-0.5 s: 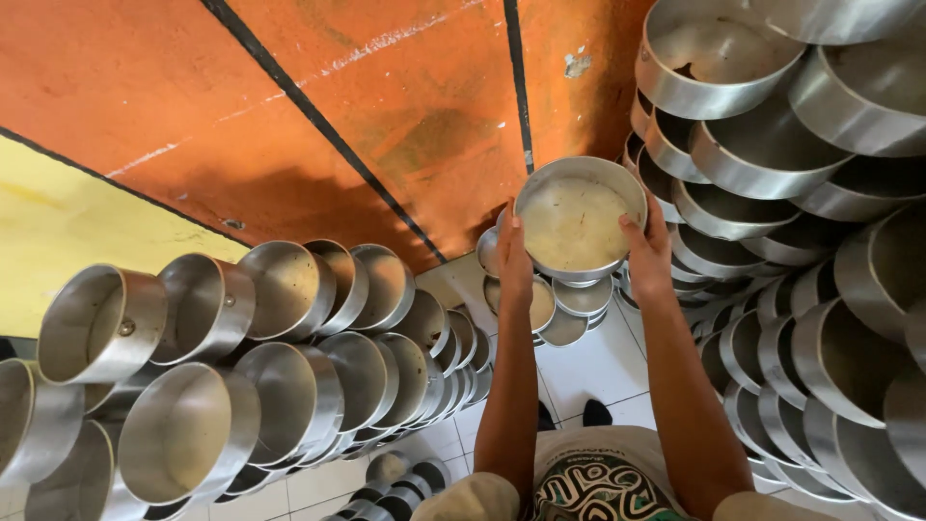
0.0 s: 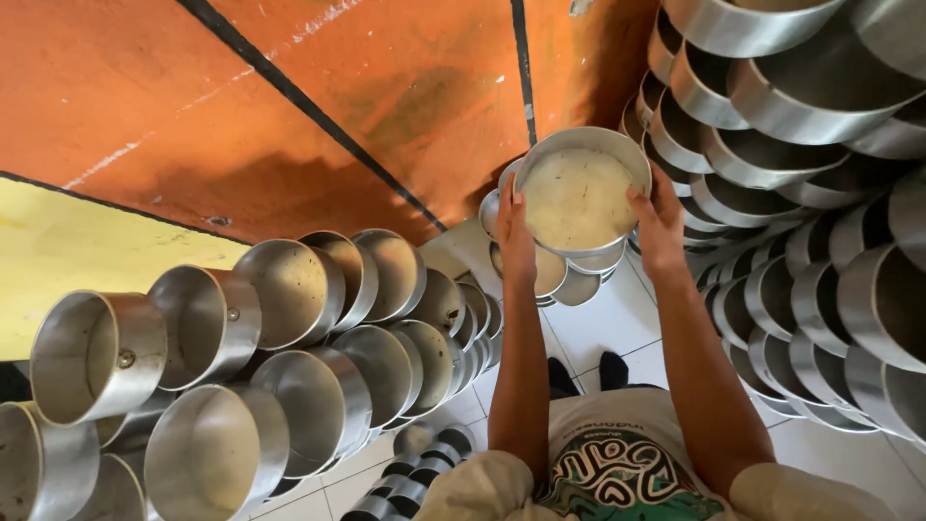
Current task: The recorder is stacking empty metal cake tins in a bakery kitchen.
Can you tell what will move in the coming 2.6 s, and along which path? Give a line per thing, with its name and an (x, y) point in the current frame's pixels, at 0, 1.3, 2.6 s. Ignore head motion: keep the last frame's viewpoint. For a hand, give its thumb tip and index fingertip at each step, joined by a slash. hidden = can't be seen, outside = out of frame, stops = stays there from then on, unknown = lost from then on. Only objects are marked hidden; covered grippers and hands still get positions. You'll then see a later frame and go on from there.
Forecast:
round metal cake tin: (583, 191) (546, 231) (521, 215)
left hand: (518, 197)/(516, 175) (508, 238)/(508, 236) (491, 222)/(491, 219)
right hand: (631, 193)/(641, 161) (574, 221)/(580, 206) (541, 212)/(545, 196)

